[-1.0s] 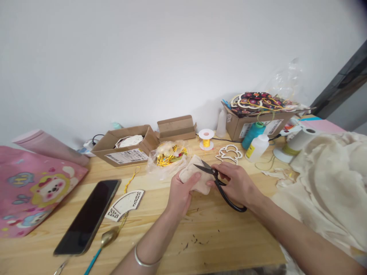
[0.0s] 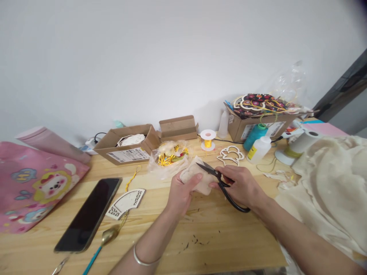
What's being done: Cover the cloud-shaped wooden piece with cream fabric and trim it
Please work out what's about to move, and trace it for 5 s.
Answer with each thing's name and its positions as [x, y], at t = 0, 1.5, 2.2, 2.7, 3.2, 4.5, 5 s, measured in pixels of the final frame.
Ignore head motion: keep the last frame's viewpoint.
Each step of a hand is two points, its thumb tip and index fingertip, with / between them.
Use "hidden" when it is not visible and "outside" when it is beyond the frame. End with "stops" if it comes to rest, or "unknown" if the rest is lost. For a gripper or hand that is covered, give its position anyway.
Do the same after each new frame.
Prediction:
cloud-shaped wooden piece covered in cream fabric: [198, 176] [189, 175] [193, 174] [194, 173] [198, 176] [190, 177] [184, 171]
left hand: [202, 174]/[200, 169] [196, 173]/[192, 166] [196, 172]/[194, 165] [197, 171]/[196, 165] [202, 175]/[201, 169] [197, 173]/[193, 167] [190, 167]/[188, 162]
right hand: [211, 182]/[215, 177] [214, 183]/[223, 185] [210, 185]/[212, 177] [210, 182]/[211, 175] [210, 183]/[212, 172] [213, 183]/[221, 186] [212, 188]/[213, 178]

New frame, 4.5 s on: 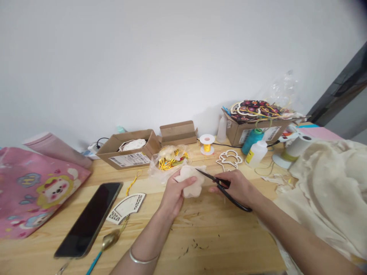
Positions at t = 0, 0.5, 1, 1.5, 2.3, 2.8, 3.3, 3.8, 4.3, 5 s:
cloud-shaped wooden piece covered in cream fabric: [190, 181] [184, 175] [191, 179] [193, 179] [192, 181] [189, 179] [187, 177] [189, 179] [190, 180] [190, 182]
left hand: [197, 177]/[193, 171] [189, 171]/[188, 166] [197, 175]/[193, 169] [198, 175]/[195, 168] [199, 178]/[196, 174] [195, 175]/[190, 168] [194, 174]/[189, 168] [197, 177]/[191, 170] [198, 178]/[193, 170] [198, 180]/[193, 172]
right hand: [212, 187]/[220, 190] [211, 192]/[213, 182] [209, 189]/[211, 178] [209, 187]/[212, 180] [216, 187]/[222, 186] [214, 195]/[216, 180] [210, 195]/[213, 183] [212, 192]/[214, 181] [214, 189]/[217, 183] [217, 189]/[222, 187]

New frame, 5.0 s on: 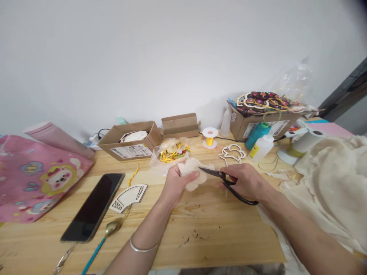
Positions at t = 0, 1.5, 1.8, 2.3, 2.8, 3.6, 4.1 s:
black scissors: [228, 182] [231, 180] [233, 185] [232, 185] [232, 184] [235, 181] [230, 180]
right hand: [219, 182]/[224, 180] [222, 189]/[222, 175] [221, 189]/[232, 186] [222, 188]/[232, 186] [224, 185]/[231, 185] [224, 187]/[225, 178] [213, 182]/[213, 175]

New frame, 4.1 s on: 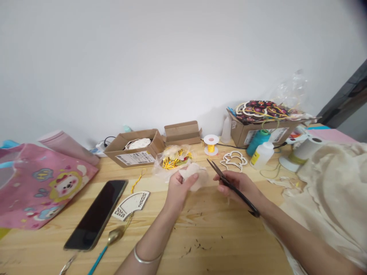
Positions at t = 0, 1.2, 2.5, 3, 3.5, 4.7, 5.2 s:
black scissors: [232, 187] [233, 180] [229, 189] [229, 190] [230, 189] [235, 191] [237, 192]
cloud-shaped wooden piece covered in cream fabric: [194, 176] [195, 180] [200, 183] [201, 184] [200, 186] stops
left hand: [198, 174]/[196, 170] [201, 175]/[197, 169] [206, 176]/[202, 170] [202, 174]/[202, 171] [203, 175]/[201, 173] [205, 179]/[204, 178] [206, 184]/[201, 181]
right hand: [215, 189]/[214, 182] [222, 181]/[217, 176] [213, 187]/[214, 195] [213, 189]/[216, 196] [213, 189]/[218, 197] [221, 196]/[230, 200] [225, 199]/[233, 200]

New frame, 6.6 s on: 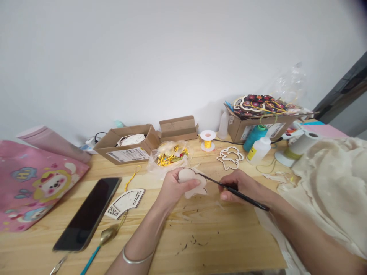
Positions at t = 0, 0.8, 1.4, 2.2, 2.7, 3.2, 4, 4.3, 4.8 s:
left hand: [201, 181]/[195, 177] [197, 179]/[189, 172] [198, 183]/[191, 174] [196, 180]/[190, 174] [199, 180]/[194, 174] [201, 180]/[196, 177] stops
right hand: [219, 198]/[227, 199] [222, 201]/[226, 201] [221, 201]/[233, 200] [221, 203]/[219, 195] [218, 197]/[223, 199] [217, 197]/[225, 199] [221, 199]/[231, 200] [222, 202]/[233, 201] [226, 205]/[229, 197]

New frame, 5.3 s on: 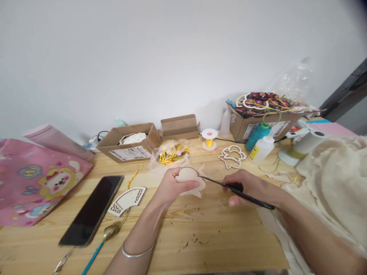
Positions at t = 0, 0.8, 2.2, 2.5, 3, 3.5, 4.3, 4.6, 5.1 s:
black scissors: [236, 190] [235, 191] [231, 182] [232, 177] [232, 174] [227, 175] [231, 180] stops
cloud-shaped wooden piece covered in cream fabric: [190, 182] [192, 184] [199, 182] [204, 180] [200, 173] [187, 169] [192, 170] stops
left hand: [200, 184]/[198, 175] [202, 186]/[200, 174] [199, 183]/[203, 191] [201, 182]/[209, 182] [205, 174]/[202, 165] [192, 168]/[185, 158] [197, 170]/[192, 161] stops
right hand: [226, 204]/[231, 197] [222, 200]/[232, 197] [220, 178]/[215, 180] [217, 184]/[217, 173] [218, 175]/[218, 169] [215, 175]/[216, 166] [219, 183]/[227, 181] [219, 182]/[230, 184] [220, 187]/[225, 181]

